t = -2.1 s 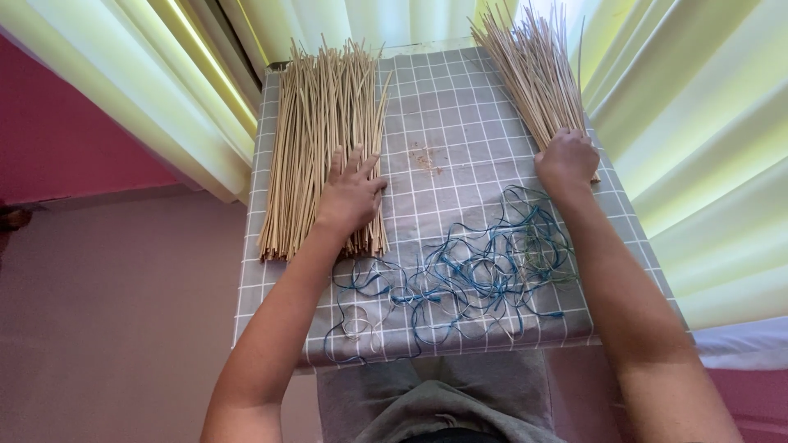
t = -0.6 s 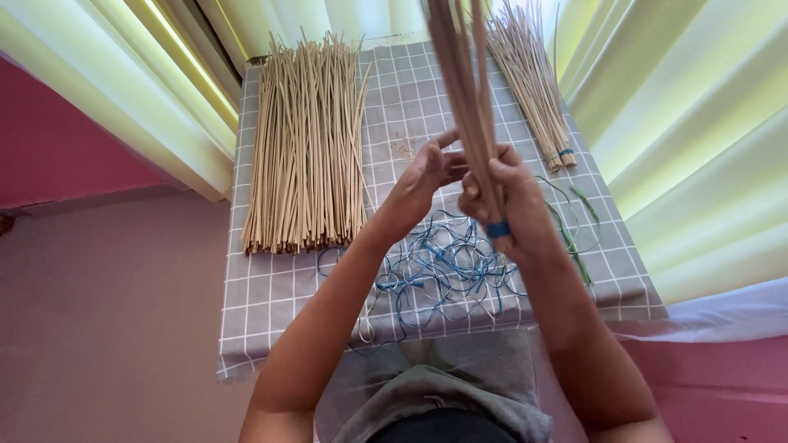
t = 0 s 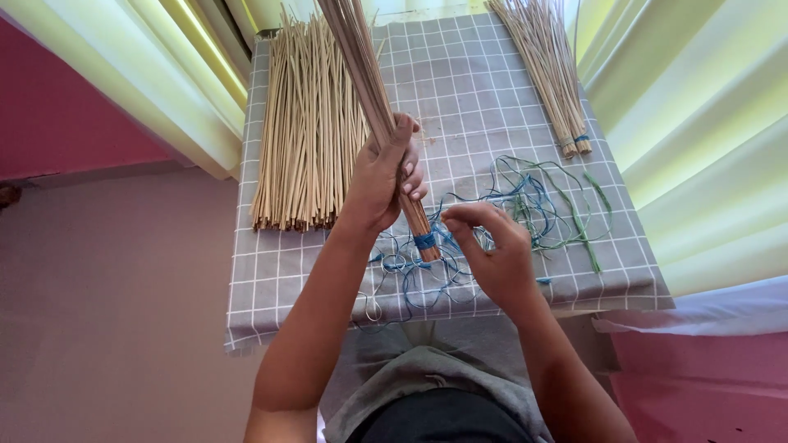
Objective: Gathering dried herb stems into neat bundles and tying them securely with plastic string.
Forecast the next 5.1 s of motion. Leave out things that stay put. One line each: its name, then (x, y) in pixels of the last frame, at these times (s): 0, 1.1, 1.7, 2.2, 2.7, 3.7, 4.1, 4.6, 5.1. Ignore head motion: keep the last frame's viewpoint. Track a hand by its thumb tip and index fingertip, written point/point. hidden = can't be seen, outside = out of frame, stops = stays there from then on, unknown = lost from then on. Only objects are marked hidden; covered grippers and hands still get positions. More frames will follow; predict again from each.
dried stem bundle with blue tie: (377, 111) (367, 119) (357, 121) (231, 132) (179, 186) (136, 197) (173, 135) (321, 100) (424, 88)
blue plastic string: (425, 241) (409, 245) (401, 243) (407, 197) (376, 187) (313, 190) (370, 209) (401, 202) (429, 196)
left hand: (404, 116)/(419, 129) (395, 128)/(403, 140) (383, 128)/(395, 143) (303, 137)/(323, 141) (254, 155)/(272, 165) (183, 166)/(209, 186) (250, 137)/(264, 136) (380, 129)/(380, 129) (386, 168)/(412, 155)
right hand: (448, 223)/(445, 213) (423, 254)/(425, 249) (413, 236)/(408, 221) (433, 230)/(428, 228) (478, 196)/(478, 195) (677, 144)/(677, 145) (390, 198)/(389, 191) (382, 213)/(376, 179) (411, 136)/(412, 137)

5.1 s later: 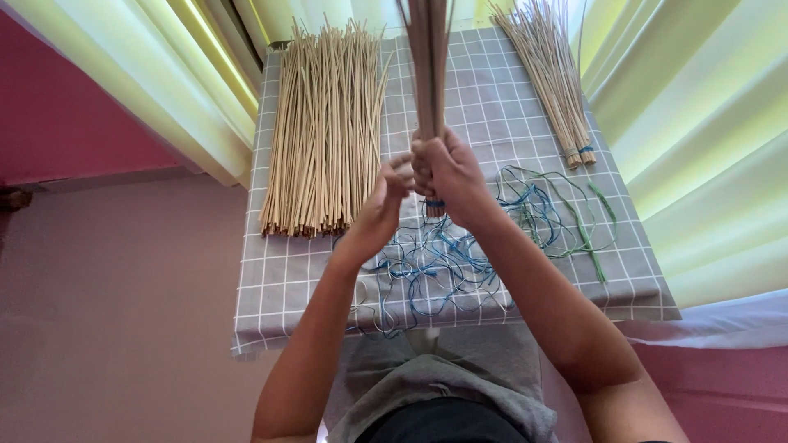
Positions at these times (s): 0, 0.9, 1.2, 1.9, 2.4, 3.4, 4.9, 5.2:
dried stem bundle with blue tie: (431, 98) (546, 59) (554, 60) (564, 77) (567, 71) (635, 78) (586, 128) (594, 140)
blue plastic string: (435, 203) (492, 130) (503, 135) (513, 154) (493, 171) (459, 160) (421, 200) (424, 197)
left hand: (394, 175)/(418, 163) (425, 307)/(407, 326) (376, 271)/(385, 290) (198, 142)/(252, 194) (449, 236)/(434, 247) (363, 179)/(368, 175) (419, 215)/(400, 194) (418, 200)/(407, 202)
right hand: (418, 145)/(419, 146) (524, 55)/(523, 72) (536, 51)/(535, 69) (540, 76)/(538, 94) (551, 57)/(548, 88) (616, 63)/(612, 75) (535, 170)/(529, 179) (539, 189)/(535, 196)

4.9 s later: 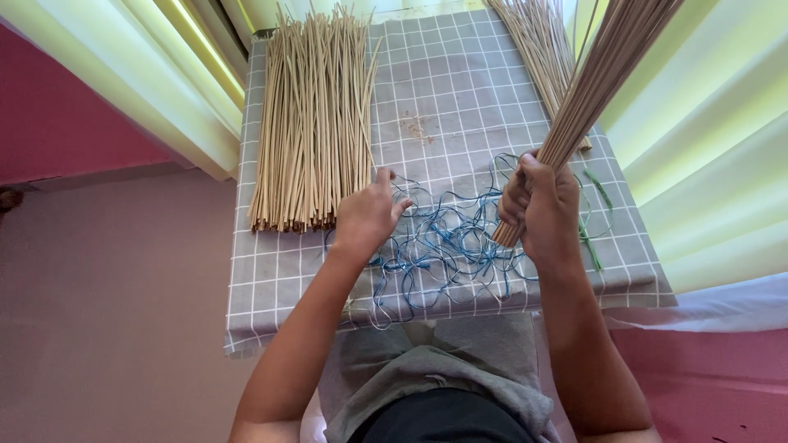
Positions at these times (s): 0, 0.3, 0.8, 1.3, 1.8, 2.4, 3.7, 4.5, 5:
dried stem bundle with blue tie: (579, 113) (587, 126) (646, 157) (623, 159) (630, 164) (611, 167) (563, 157) (555, 157) (494, 152)
left hand: (411, 206)/(392, 186) (410, 191)/(399, 193) (465, 213)/(473, 181) (358, 243)/(358, 238) (390, 335)/(387, 318) (397, 273)/(405, 262) (327, 243)/(324, 234) (406, 243)/(412, 245) (423, 189)/(434, 169)
right hand: (527, 158)/(521, 167) (532, 178)/(528, 185) (587, 193)/(577, 198) (564, 204)/(560, 213) (563, 218)/(561, 227) (550, 221)/(550, 226) (521, 222)/(519, 233) (515, 222)/(514, 233) (467, 221)/(465, 227)

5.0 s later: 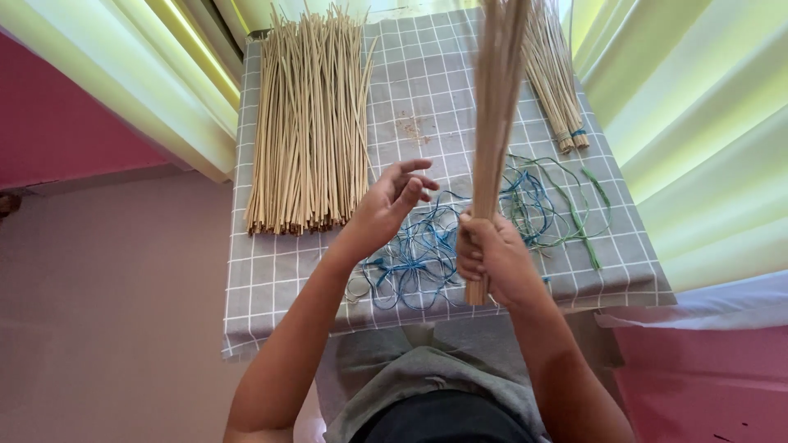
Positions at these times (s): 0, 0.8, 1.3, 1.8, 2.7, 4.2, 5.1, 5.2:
dried stem bundle with blue tie: (490, 148) (306, 74) (303, 106) (302, 110) hidden hidden hidden hidden
dried stem bundle with white tie: (544, 84) (544, 84) (544, 84) (544, 84) (544, 84) (539, 65) (522, 68) (505, 85)
left hand: (419, 185)/(430, 166) (321, 101)/(306, 111) (318, 112)/(304, 118) (343, 105)/(290, 94) (378, 132)/(378, 128) (392, 199)/(395, 192) (400, 248)/(414, 238) (404, 235)/(417, 222)
right hand: (464, 218)/(462, 224) (394, 228)/(393, 212) (395, 235)/(390, 221) (399, 238)/(392, 227) (408, 240)/(400, 230) (548, 124)/(577, 115) (529, 134)/(547, 121) (506, 163)/(523, 147)

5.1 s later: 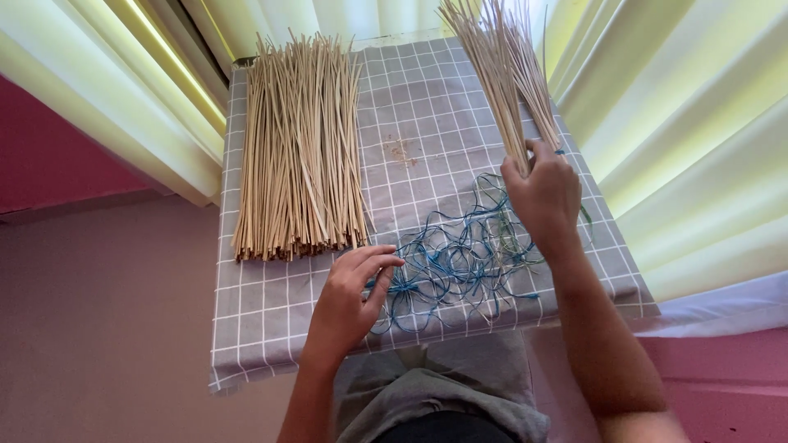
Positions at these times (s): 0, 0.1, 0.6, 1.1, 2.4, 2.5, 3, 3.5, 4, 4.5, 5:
dried stem bundle with white tie: (500, 96) (485, 113) (354, 171) (361, 158) (366, 162) (367, 160) (368, 160) (362, 161) (236, 181) (193, 234) (145, 262)
white plastic string: hidden hidden (402, 308) (401, 274) (392, 285) (392, 284) (384, 284) (385, 282) (394, 249) (391, 249) (336, 249)
left hand: (391, 273)/(403, 262) (394, 259)/(406, 246) (390, 203)/(400, 211) (363, 168)/(387, 165) (373, 174)/(393, 182) (373, 176)/(394, 185) (371, 175)/(392, 182) (366, 176)/(386, 183) (295, 196)/(312, 196) (277, 232)/(290, 225) (201, 249)/(216, 238)
right hand: (510, 158)/(526, 145) (490, 186)/(504, 170) (421, 268)/(400, 259) (415, 271)/(407, 258) (402, 292)/(400, 286) (400, 293)/(399, 285) (400, 279)/(389, 270) (399, 292)/(393, 284) (414, 274)/(405, 276) (398, 267)/(400, 234) (514, 224)/(507, 224)

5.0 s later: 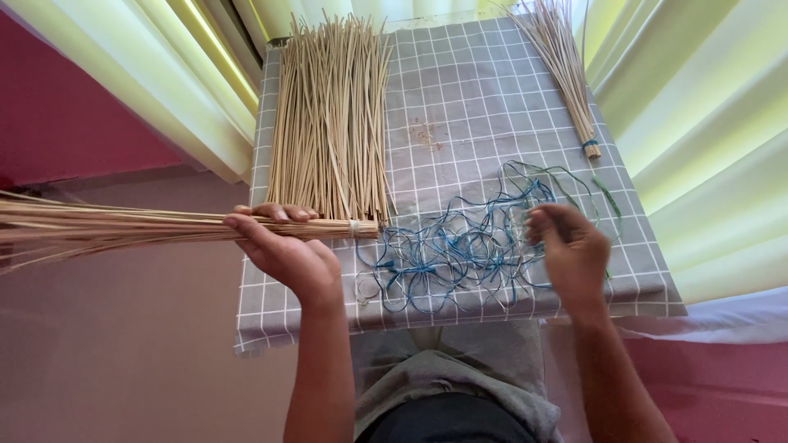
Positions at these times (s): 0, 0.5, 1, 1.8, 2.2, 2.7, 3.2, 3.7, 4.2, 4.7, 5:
dried stem bundle with white tie: (185, 226) (180, 238) (236, 182) (196, 211) (292, 163) (353, 132) (317, 99) (321, 117) (323, 121) hidden hidden
white plastic string: (359, 229) (335, 240) (414, 250) hidden hidden hidden hidden hidden hidden hidden hidden
left hand: (234, 218)/(248, 209) (214, 229)/(234, 224) (315, 209)/(329, 200) (237, 206)/(256, 201) (342, 194)/(360, 201) (411, 173)/(387, 181) (337, 123)/(324, 134) (341, 124)/(324, 141) (362, 123)/(315, 122) (322, 108)/(311, 100) (328, 128)/(316, 109)
right hand: (539, 213)/(532, 214) (611, 203)/(615, 197) (410, 292)/(407, 205) (593, 221)/(584, 208) (512, 230)/(510, 215) (397, 261)/(403, 258) (394, 250)/(395, 234) (400, 255)/(393, 242) (384, 182)/(383, 180) (341, 132)/(366, 123) (330, 147)/(353, 129)

